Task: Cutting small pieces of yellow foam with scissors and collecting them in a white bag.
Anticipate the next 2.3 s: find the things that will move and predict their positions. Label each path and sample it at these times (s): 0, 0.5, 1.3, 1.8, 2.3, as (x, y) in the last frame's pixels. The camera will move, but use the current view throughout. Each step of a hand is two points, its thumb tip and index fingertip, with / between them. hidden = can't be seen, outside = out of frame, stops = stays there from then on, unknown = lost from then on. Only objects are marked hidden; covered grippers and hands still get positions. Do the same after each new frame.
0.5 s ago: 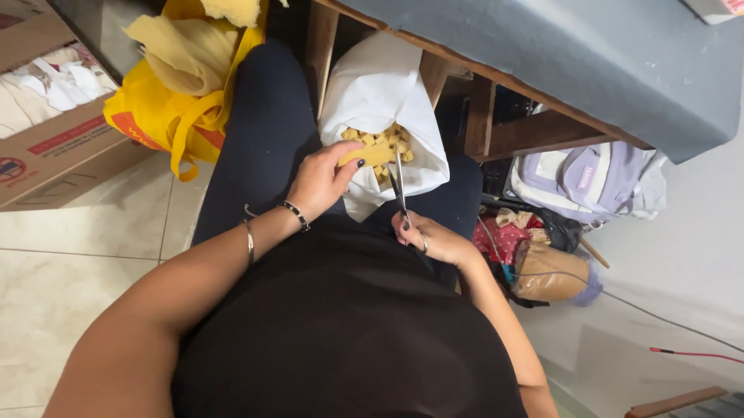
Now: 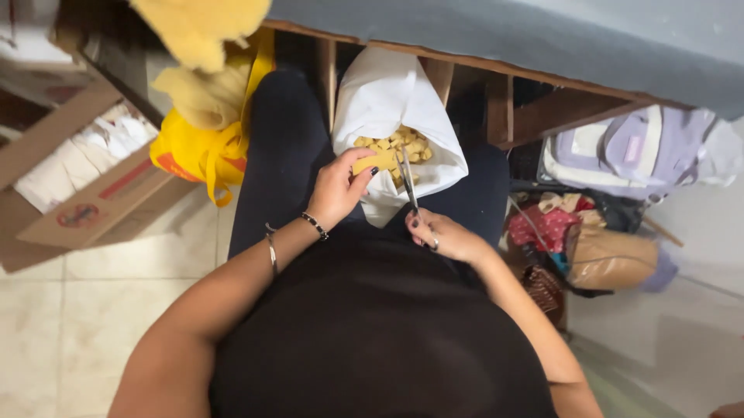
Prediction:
small yellow foam strip: (374, 161) (385, 155) (391, 140) (395, 151) (395, 151)
left hand: (369, 170)/(373, 153) (383, 166)/(381, 145) (383, 146)/(381, 130) (392, 158)/(392, 144) (396, 165)/(394, 157)
right hand: (408, 218)/(412, 232) (404, 221)/(407, 230) (397, 212)/(394, 225) (393, 210)/(394, 222) (392, 218)/(390, 223)

